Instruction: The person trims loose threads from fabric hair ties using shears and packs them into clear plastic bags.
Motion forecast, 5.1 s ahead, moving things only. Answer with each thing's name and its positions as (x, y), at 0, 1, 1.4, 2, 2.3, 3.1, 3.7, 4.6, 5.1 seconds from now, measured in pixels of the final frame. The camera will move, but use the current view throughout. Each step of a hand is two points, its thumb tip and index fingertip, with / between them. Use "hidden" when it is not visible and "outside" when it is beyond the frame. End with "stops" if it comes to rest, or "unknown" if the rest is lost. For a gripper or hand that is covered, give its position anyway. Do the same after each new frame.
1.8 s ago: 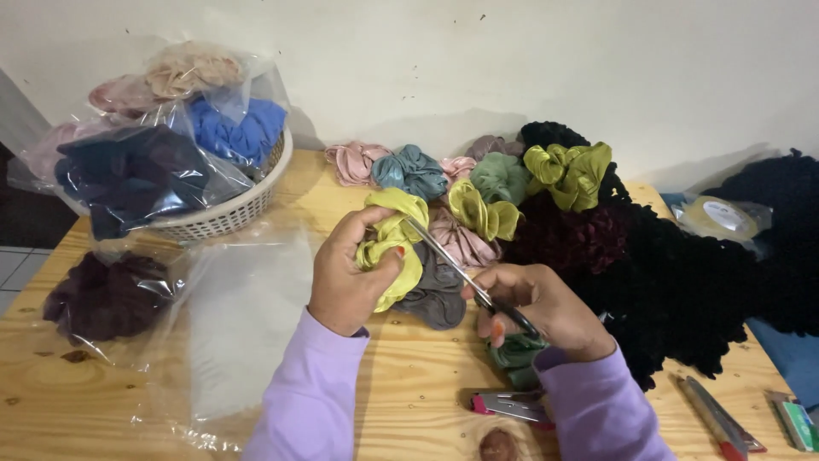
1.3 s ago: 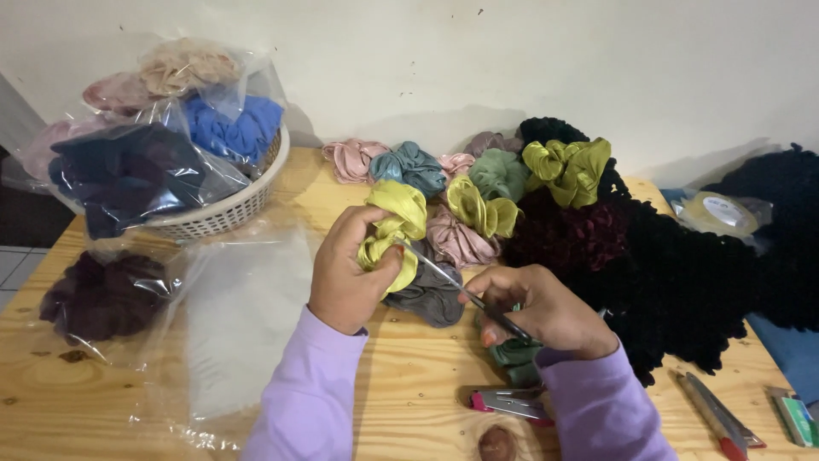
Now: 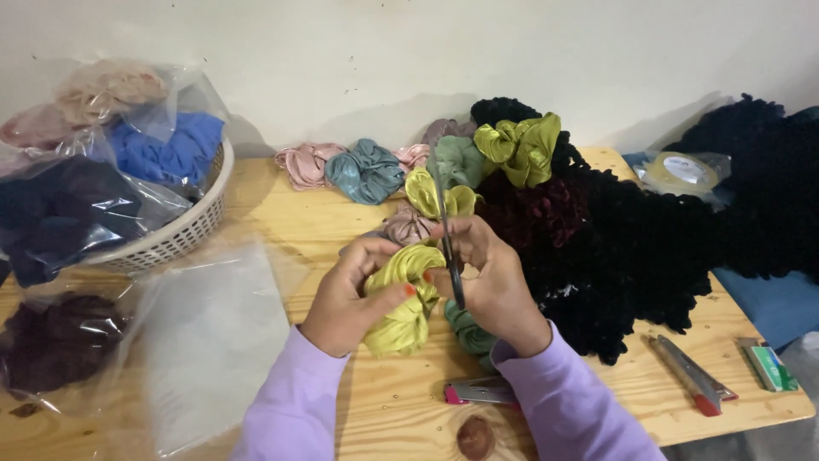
yellow-green satin scrunchie: (403, 297) (338, 243) (342, 250) (341, 250) (332, 249) (405, 285) (395, 273) (338, 250) (352, 255)
black-handled scissors: (447, 237) (415, 289) (420, 289) (415, 289) (412, 291) (435, 250) (456, 231) (411, 287) (421, 290)
left hand: (411, 288)/(397, 246) (329, 253)/(330, 211) (328, 259)/(328, 215) (303, 236)/(314, 221) (315, 237)/(288, 211) (418, 295)/(385, 288) (373, 269)/(395, 248) (315, 236)/(304, 214) (345, 247)/(327, 221)
right hand: (421, 278)/(434, 233) (418, 331)/(404, 300) (426, 330)/(409, 293) (419, 331)/(402, 293) (426, 337)/(407, 297) (415, 282)/(432, 242) (426, 261)/(442, 218) (420, 335)/(409, 300) (420, 329)/(411, 297)

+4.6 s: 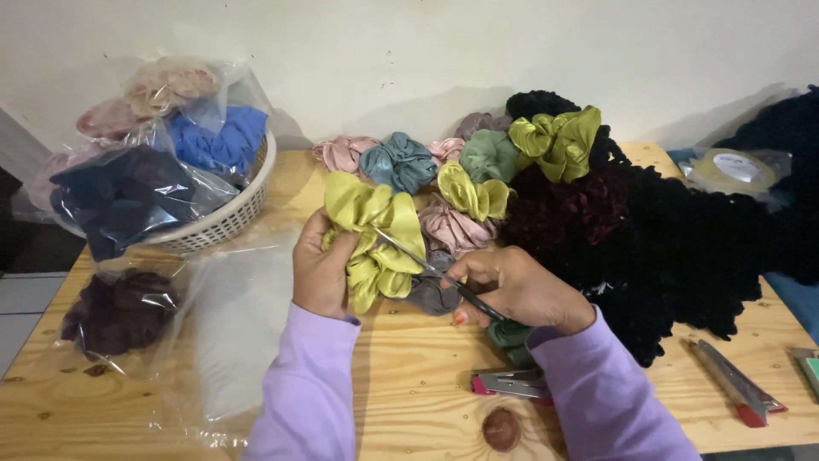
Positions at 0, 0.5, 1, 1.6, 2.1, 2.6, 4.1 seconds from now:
yellow-green satin scrunchie: (375, 238) (388, 243) (385, 250) (384, 249) (388, 252) (384, 250) (393, 233)
black-handled scissors: (445, 277) (455, 280) (450, 282) (451, 281) (450, 283) (447, 283) (467, 251)
left hand: (354, 224)/(344, 202) (381, 236)/(365, 210) (367, 234)/(364, 206) (359, 227)/(367, 217) (364, 228)/(372, 215) (360, 228)/(366, 214) (381, 239)/(378, 219)
right hand: (452, 323)/(443, 289) (453, 318)/(445, 286) (454, 322)/(445, 293) (456, 319)/(447, 293) (452, 320)/(443, 295) (453, 325)/(446, 297) (449, 286)/(450, 236)

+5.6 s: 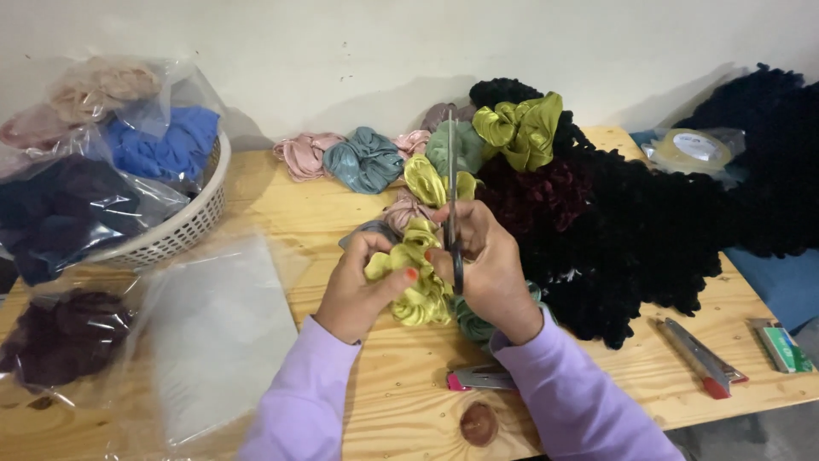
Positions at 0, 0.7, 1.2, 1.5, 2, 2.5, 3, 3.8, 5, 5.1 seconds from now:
yellow-green satin scrunchie: (413, 275) (398, 292) (408, 287) (411, 285) (395, 272) (405, 273) (396, 275) (391, 277) (332, 249) (327, 245)
black-handled scissors: (453, 218) (419, 247) (435, 220) (460, 208) (441, 209) (431, 222) (427, 237) (442, 219) (399, 292) (408, 286)
left hand: (415, 278)/(391, 255) (392, 268)/(388, 247) (422, 300)/(399, 235) (392, 261)/(399, 256) (386, 252)/(378, 238) (410, 272)/(387, 233) (380, 248)/(367, 241) (379, 247)/(365, 244) (285, 213)/(292, 249) (276, 214)/(287, 248)
right hand: (426, 248)/(437, 218) (400, 281)/(414, 226) (416, 256)/(435, 215) (435, 240)/(454, 204) (415, 256)/(440, 206) (410, 259)/(426, 213) (407, 263)/(424, 209) (418, 249)/(435, 209) (416, 339)/(402, 304) (417, 327)/(401, 293)

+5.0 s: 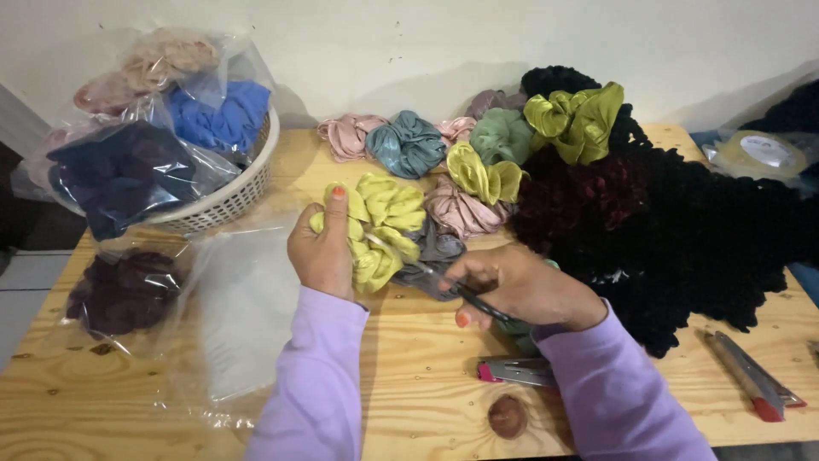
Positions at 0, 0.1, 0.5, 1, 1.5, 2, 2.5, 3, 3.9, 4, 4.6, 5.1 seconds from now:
yellow-green satin scrunchie: (376, 230) (372, 226) (425, 244) (434, 259) (426, 243) (430, 255) (446, 271) (411, 238) (444, 267) (442, 268) (448, 272) (371, 208)
black-handled scissors: (443, 279) (453, 274) (485, 206) (490, 207) (503, 204) (509, 204) (497, 206) (487, 224) (499, 204) (498, 204) (483, 223) (502, 217)
left hand: (334, 191)/(338, 227) (326, 191)/(334, 226) (399, 219)/(386, 234) (424, 227)/(416, 215) (395, 213)/(385, 207) (404, 224)/(403, 202) (437, 240)/(426, 200) (389, 214)/(378, 210) (420, 228)/(411, 231) (413, 227)/(405, 232) (431, 244)/(419, 213) (346, 193)/(342, 171)
right hand: (457, 327)/(444, 291) (459, 316)/(445, 280) (454, 247)/(483, 187) (454, 243)/(470, 202) (470, 238)/(487, 202) (471, 238)/(496, 187) (467, 243)/(480, 205) (450, 261)/(468, 198) (469, 244)/(482, 208) (468, 241)/(478, 206) (455, 254)/(472, 212) (477, 232)/(498, 189)

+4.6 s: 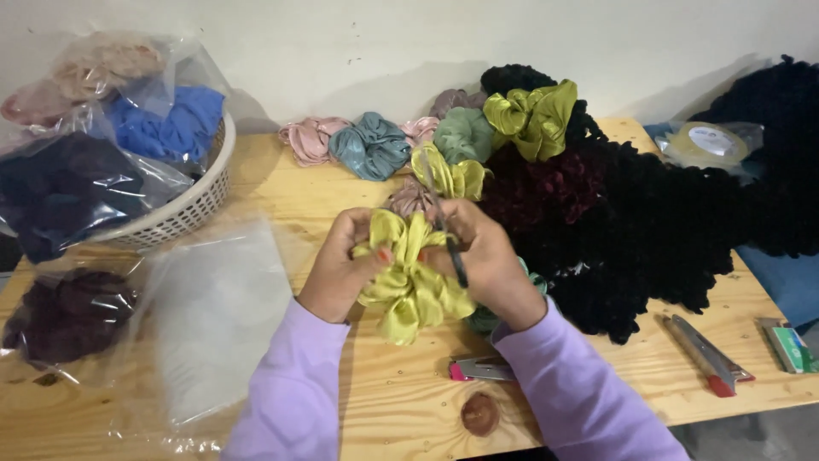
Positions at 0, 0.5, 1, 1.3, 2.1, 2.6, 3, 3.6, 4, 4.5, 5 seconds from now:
yellow-green satin scrunchie: (411, 275) (328, 215) (327, 216) (340, 216) (368, 231) (374, 232) (371, 233) (348, 220) (371, 231) (405, 268) (413, 251)
black-handled scissors: (442, 224) (461, 217) (425, 230) (427, 238) (426, 256) (429, 264) (429, 262) (427, 254) (418, 271) stops
stack of small plastic bags: (224, 323) (224, 323) (224, 323) (224, 323) (224, 323) (224, 323) (224, 323) (224, 323) (224, 323) (224, 323) (217, 375)
large clear plastic bag: (212, 339) (212, 339) (212, 339) (212, 339) (212, 339) (212, 339) (212, 339) (212, 339) (212, 339) (212, 339) (206, 397)
left hand: (391, 248)/(379, 217) (300, 201)/(295, 179) (302, 203)/(299, 189) (314, 204)/(309, 201) (354, 214)/(344, 207) (362, 221)/(350, 206) (360, 219)/(344, 205) (330, 206)/(318, 201) (361, 221)/(347, 207) (406, 243)/(396, 232) (277, 332)/(219, 280)
right hand: (417, 257)/(431, 214) (438, 233)/(457, 189) (438, 254)/(427, 214) (433, 262)/(425, 219) (429, 276)/(431, 238) (417, 267)/(433, 229) (418, 262)/(435, 233) (444, 245)/(438, 226) (421, 230)/(427, 198) (395, 271)/(401, 221) (415, 242)/(418, 216)

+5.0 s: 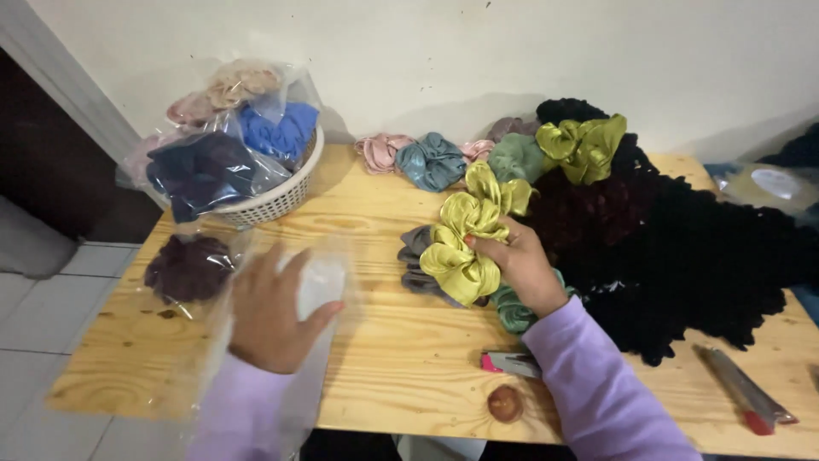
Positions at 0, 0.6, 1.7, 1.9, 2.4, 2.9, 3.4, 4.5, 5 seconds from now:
yellow-green satin scrunchie: (463, 248) (457, 257) (455, 264) (428, 315) (319, 421) (312, 415) (310, 413) (328, 325) (394, 223)
stack of small plastic bags: (288, 333) (265, 341) (251, 389) (243, 387) (241, 394) (247, 385) (250, 383) (283, 289) (289, 288)
large clear plastic bag: (278, 348) (254, 358) (238, 398) (232, 396) (230, 403) (225, 401) (263, 422) (245, 363) (249, 345)
left hand: (345, 298)/(307, 250) (355, 298)/(334, 260) (327, 340)/(292, 296) (341, 324)/(307, 281) (242, 303)/(283, 274) (213, 326)/(255, 289) (223, 433)/(217, 444) (233, 318)/(210, 294) (285, 347)/(279, 318)
right hand: (466, 240)/(471, 219) (455, 248)/(460, 222) (452, 260)/(453, 245) (424, 315)/(412, 286) (326, 407)/(275, 390) (312, 403)/(272, 367) (315, 403)/(270, 367) (341, 302)/(295, 274) (416, 206)/(409, 198)

